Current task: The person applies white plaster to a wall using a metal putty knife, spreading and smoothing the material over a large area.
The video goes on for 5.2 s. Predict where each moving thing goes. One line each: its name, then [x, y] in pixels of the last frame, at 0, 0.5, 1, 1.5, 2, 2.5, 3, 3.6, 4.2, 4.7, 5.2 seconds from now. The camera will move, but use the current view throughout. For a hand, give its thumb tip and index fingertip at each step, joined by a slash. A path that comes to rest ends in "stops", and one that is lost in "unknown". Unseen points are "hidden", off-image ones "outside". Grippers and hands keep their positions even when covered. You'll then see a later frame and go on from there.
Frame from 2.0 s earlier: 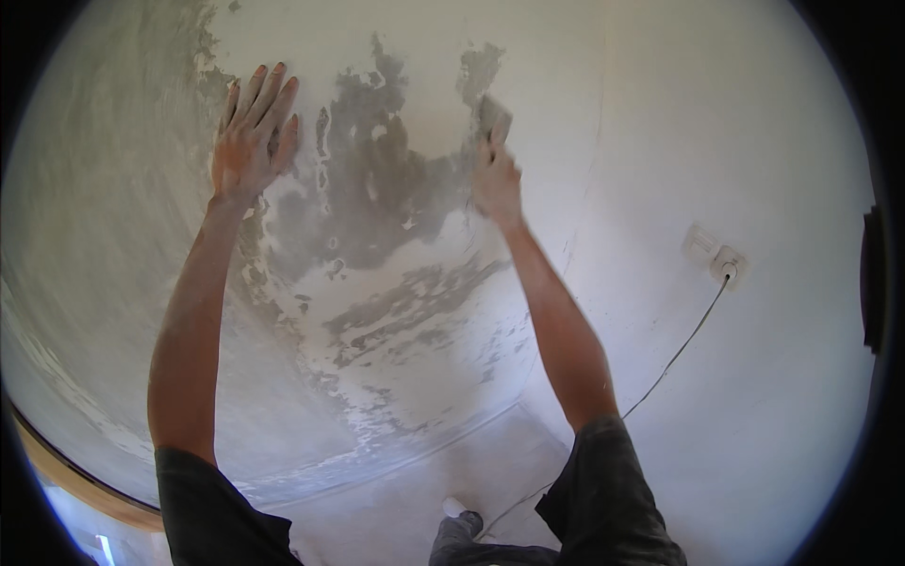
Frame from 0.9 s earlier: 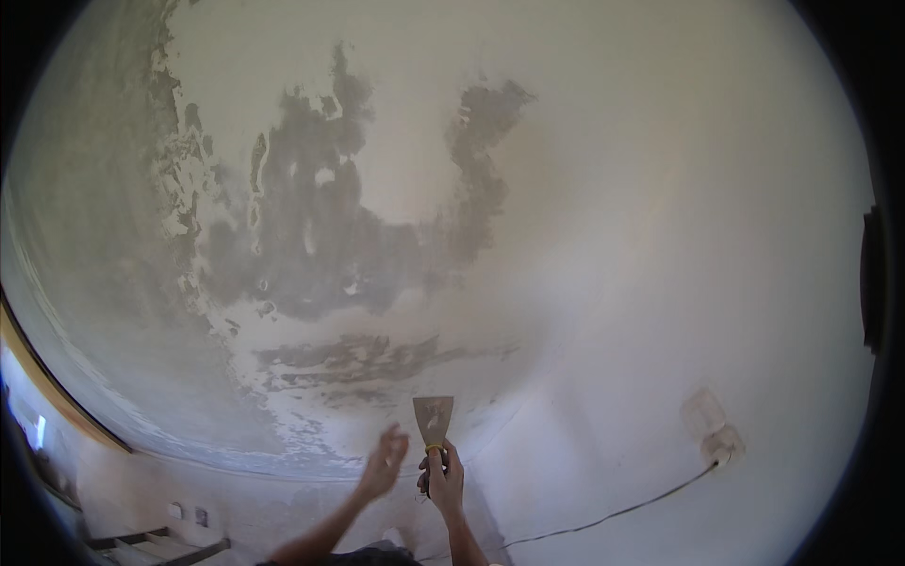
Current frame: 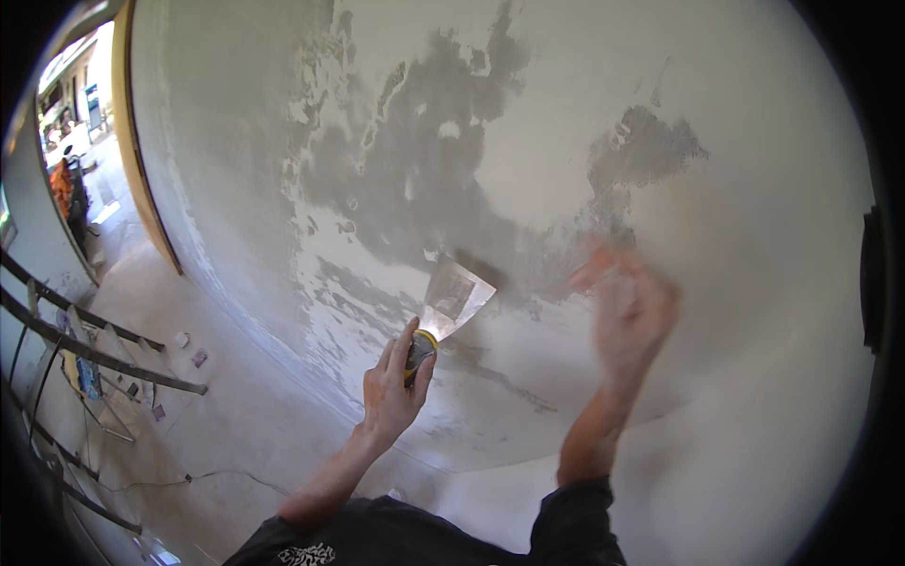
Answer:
metal putty knife with yellow-black handle: [443, 317] [439, 296] [441, 287] [449, 275] [455, 259] [456, 262] [455, 265] [450, 262] [445, 266] [461, 262] [451, 259]
left hand: [430, 356]/[412, 326] [433, 335]/[410, 348] [439, 322]/[421, 337] [445, 308]/[426, 326] [454, 292]/[434, 314] [455, 297]/[432, 310] [457, 297]/[429, 308] [449, 293]/[424, 305] [445, 296]/[424, 299] [456, 296]/[435, 302] [449, 293]/[426, 300]
right hand: [592, 262]/[583, 256] [709, 90]/[692, 80] [728, 124]/[708, 112] [720, 134]/[700, 122] [722, 131]/[698, 125] [728, 139]/[701, 139] [715, 143]/[690, 149] [693, 151]/[677, 159] [704, 148]/[688, 173] [698, 164]/[686, 172] [682, 167]/[670, 186]

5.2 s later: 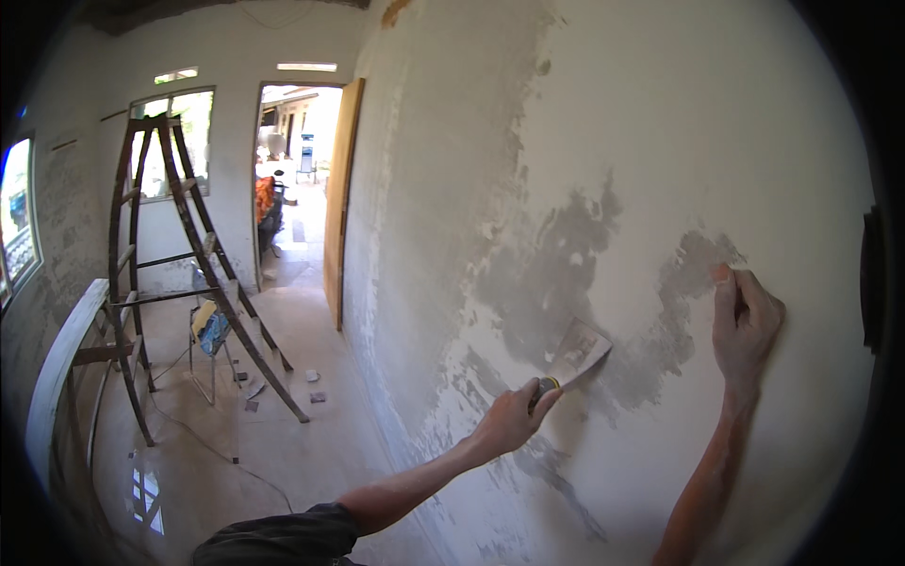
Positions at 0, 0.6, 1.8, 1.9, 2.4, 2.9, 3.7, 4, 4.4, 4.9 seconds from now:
metal putty knife with yellow-black handle: [566, 368] [563, 364] [568, 380] [568, 375] [590, 345] [571, 369] [568, 376] [574, 383] [578, 380] [588, 368]
left hand: [554, 391]/[536, 398] [557, 383]/[541, 393] [560, 392]/[546, 401] [561, 391]/[545, 401] [582, 371]/[563, 386] [564, 391]/[547, 403] [563, 394]/[544, 415] [575, 404]/[552, 430] [579, 399]/[555, 426] [596, 386]/[572, 415]
right hand: [725, 272]/[723, 294] [720, 265]/[721, 293] [727, 260]/[718, 274] [727, 260]/[718, 275] [725, 258]/[718, 271] [723, 260]/[714, 273] [718, 264]/[718, 290] stops

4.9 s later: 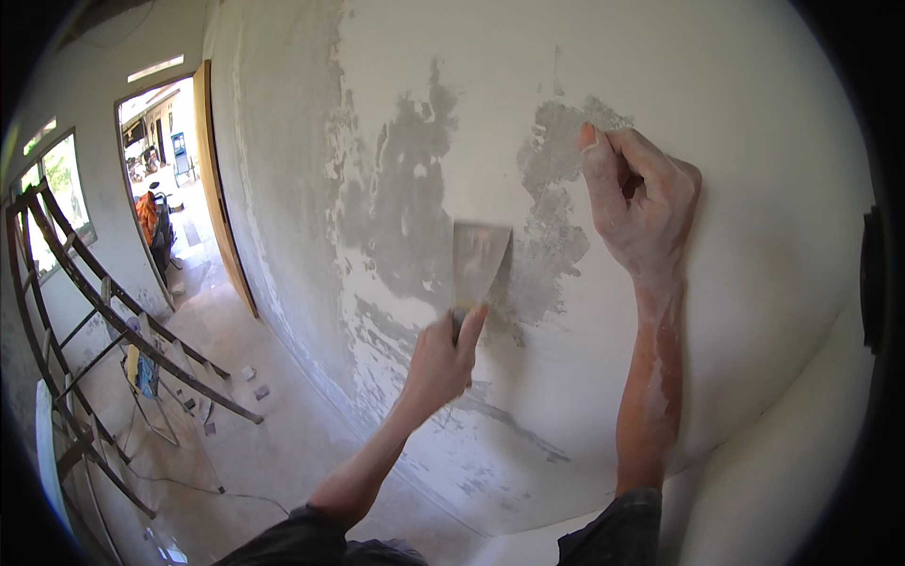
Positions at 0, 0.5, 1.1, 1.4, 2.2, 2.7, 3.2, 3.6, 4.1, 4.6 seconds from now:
metal putty knife with yellow-black handle: [471, 286] [469, 296] [467, 279] [468, 294] [465, 269] [459, 288] [457, 293] [459, 278] [457, 287] [449, 280]
left hand: [484, 304]/[471, 341] [479, 317]/[463, 352] [476, 308]/[462, 345] [478, 318]/[464, 353] [476, 294]/[466, 331] [471, 311]/[454, 349] [470, 310]/[453, 348] [473, 307]/[459, 346] [465, 305]/[447, 343] [457, 308]/[441, 347]
right hand: [590, 131]/[600, 163] [587, 128]/[597, 158] [589, 129]/[597, 160] [587, 129]/[597, 158] [586, 128]/[596, 157] [586, 126]/[595, 157] [582, 131]/[589, 156] stops

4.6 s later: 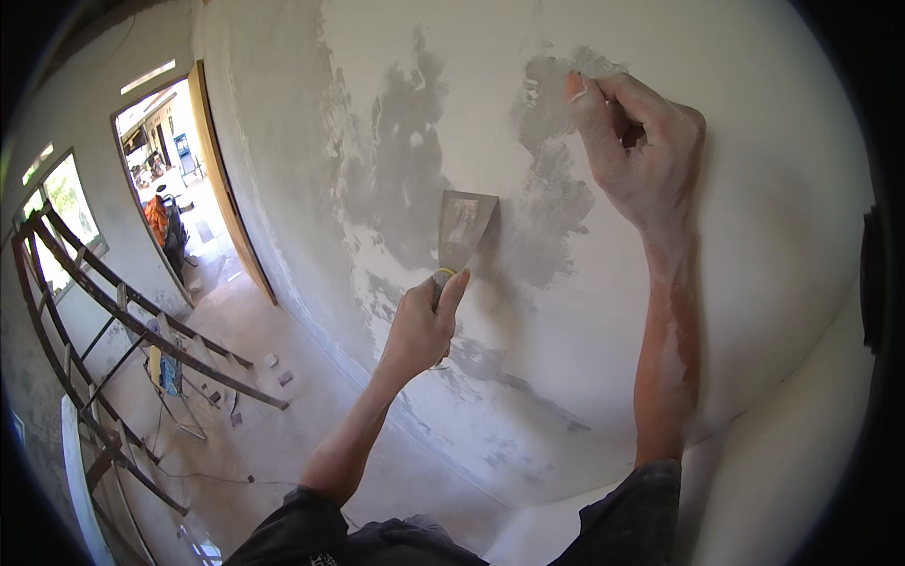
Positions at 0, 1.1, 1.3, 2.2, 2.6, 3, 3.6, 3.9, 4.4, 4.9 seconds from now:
metal putty knife with yellow-black handle: [454, 252] [473, 265] [468, 276] [481, 261] [484, 262] [482, 275] [488, 274] [495, 274] [499, 273] [497, 287]
left hand: [464, 279]/[451, 320] [479, 289]/[461, 329] [481, 292]/[460, 331] [493, 286]/[469, 330] [474, 285]/[471, 331] [464, 301]/[473, 341] [462, 296]/[471, 329] [470, 299]/[477, 330] [473, 301]/[480, 333] [471, 312]/[478, 341]
right hand: [572, 80]/[583, 104] [575, 91]/[587, 115] [572, 86]/[584, 112] [593, 124]/[607, 155] [486, 306]/[490, 301] [490, 270]/[474, 279] [493, 261]/[480, 282] [494, 261]/[481, 282] [496, 259]/[482, 281] [499, 270]/[485, 290]

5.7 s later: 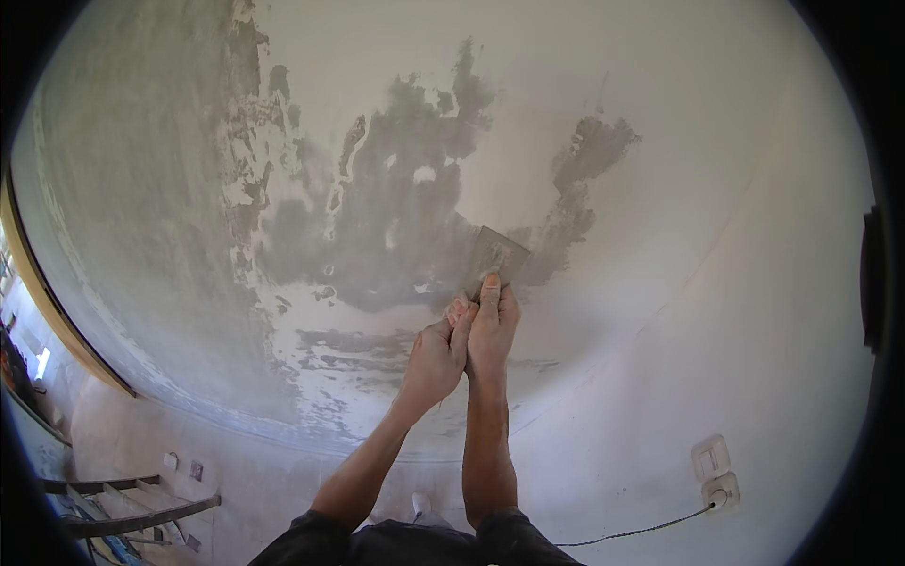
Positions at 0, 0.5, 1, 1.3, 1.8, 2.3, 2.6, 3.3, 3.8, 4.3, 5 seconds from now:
metal putty knife with yellow-black handle: [485, 280] [485, 274] [480, 293] [498, 266] [500, 278] [504, 277] [499, 291] [499, 297] [537, 225] [512, 276] [503, 266]
left hand: [467, 313]/[463, 339] [464, 312]/[457, 334] [466, 324]/[458, 347] [479, 301]/[471, 326] [481, 311]/[477, 334] [487, 310]/[486, 332] [483, 323]/[479, 346] [486, 330]/[485, 351] [518, 264]/[517, 289] [499, 318]/[501, 335] [490, 310]/[494, 327]
right hand: [495, 271]/[474, 289] [492, 272]/[474, 288] [491, 288]/[475, 304] [509, 262]/[486, 279] [505, 274]/[489, 288] [509, 268]/[493, 288] [510, 280]/[492, 302] [507, 291]/[491, 308] [549, 217]/[527, 243] [522, 273]/[509, 298] [512, 266]/[499, 288]

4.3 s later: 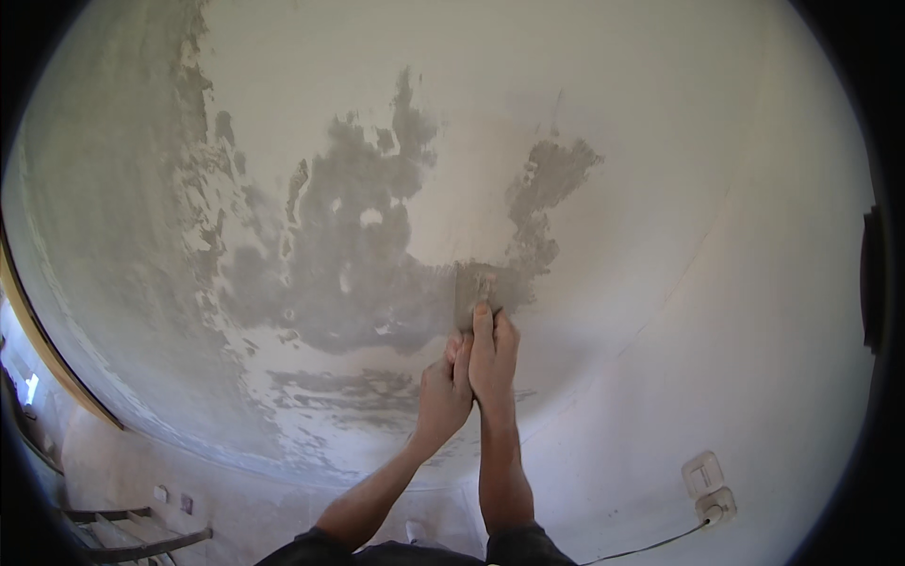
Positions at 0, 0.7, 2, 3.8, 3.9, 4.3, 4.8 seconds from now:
metal putty knife with yellow-black handle: [477, 310] [467, 300] [486, 223] [428, 329] [423, 338] [457, 257] [436, 321]
left hand: [466, 353]/[471, 370] [456, 346]/[463, 362] [464, 260]/[479, 284] [417, 362]/[423, 380] [416, 367]/[421, 385] [438, 297]/[446, 316] [422, 363]/[433, 385]
right hand: [485, 307]/[474, 333] [474, 301]/[463, 324] [492, 213]/[474, 247] [431, 328]/[417, 349] [430, 334]/[415, 354] [465, 252]/[444, 278] [442, 312]/[426, 333]

